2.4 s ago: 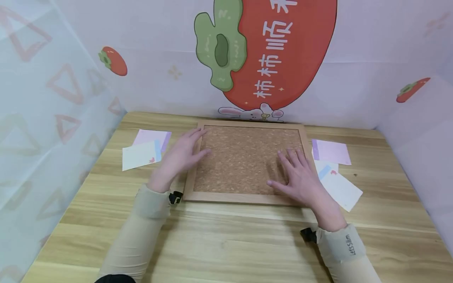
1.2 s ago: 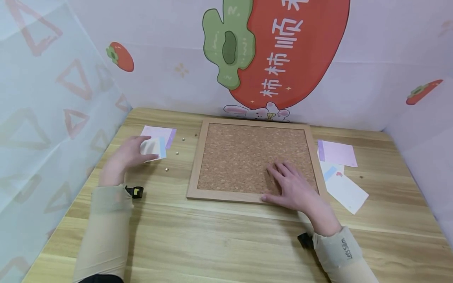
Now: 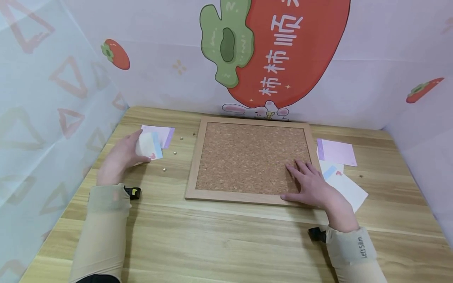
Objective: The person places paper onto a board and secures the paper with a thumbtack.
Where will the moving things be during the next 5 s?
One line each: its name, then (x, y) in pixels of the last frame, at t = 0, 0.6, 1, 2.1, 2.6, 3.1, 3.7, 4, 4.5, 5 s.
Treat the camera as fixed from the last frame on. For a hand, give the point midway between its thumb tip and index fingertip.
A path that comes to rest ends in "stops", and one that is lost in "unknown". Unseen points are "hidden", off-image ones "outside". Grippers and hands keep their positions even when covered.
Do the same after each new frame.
white note paper with blue stripe: (147, 147) (145, 141) (151, 142) (185, 140) (196, 146) (208, 141) (215, 144) (217, 142) stops
left hand: (140, 145) (144, 141) (139, 130) (171, 132) (186, 132) (199, 127) (217, 130) (222, 136) (214, 134) (209, 145)

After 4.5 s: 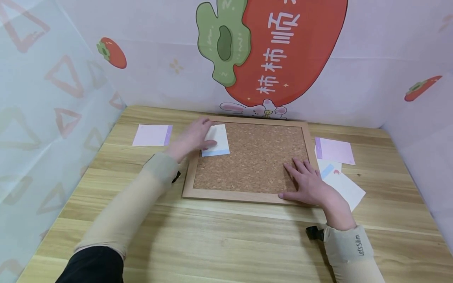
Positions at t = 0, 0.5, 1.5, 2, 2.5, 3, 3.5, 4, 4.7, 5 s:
left hand: (212, 133) (207, 144) (207, 137) (207, 136) unknown

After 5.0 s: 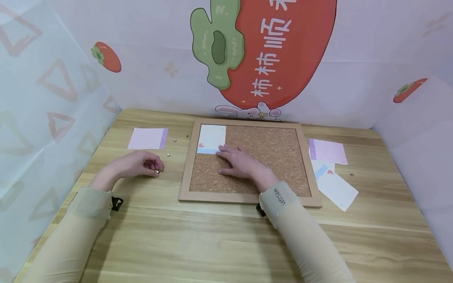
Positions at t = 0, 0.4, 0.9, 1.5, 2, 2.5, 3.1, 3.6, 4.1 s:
small metal thumbtack: (157, 171) (158, 171) (159, 172) (167, 163) (176, 153) (187, 152) (193, 148) (197, 142) (202, 140)
left hand: (155, 174) (155, 174) (153, 174) (161, 166) (172, 155) (183, 154) (189, 149) (192, 143) (197, 141)

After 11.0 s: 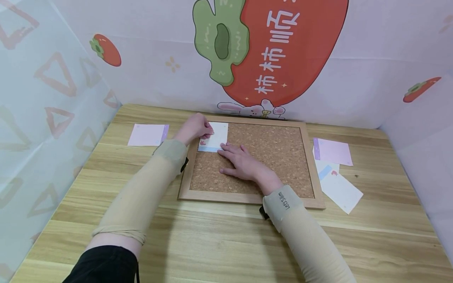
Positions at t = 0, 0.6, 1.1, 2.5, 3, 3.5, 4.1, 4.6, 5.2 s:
left hand: (208, 134) (208, 134) (207, 134) (206, 133) (207, 132) (190, 128) (146, 129) (139, 132) (135, 130)

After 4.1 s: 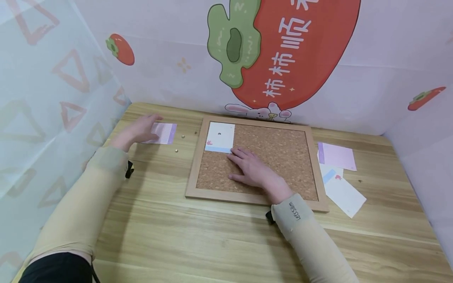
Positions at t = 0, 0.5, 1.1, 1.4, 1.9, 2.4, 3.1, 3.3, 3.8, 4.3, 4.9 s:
pink note paper with purple stripe: (159, 133) (158, 133) (158, 132) (159, 133) (161, 134) (163, 122) (177, 120) (183, 120) (197, 129) (205, 134) (202, 147)
left hand: (155, 127) (148, 130) (145, 128) (144, 126) (146, 129) (149, 117) (162, 115) (167, 119) (185, 125) (190, 135) (192, 137)

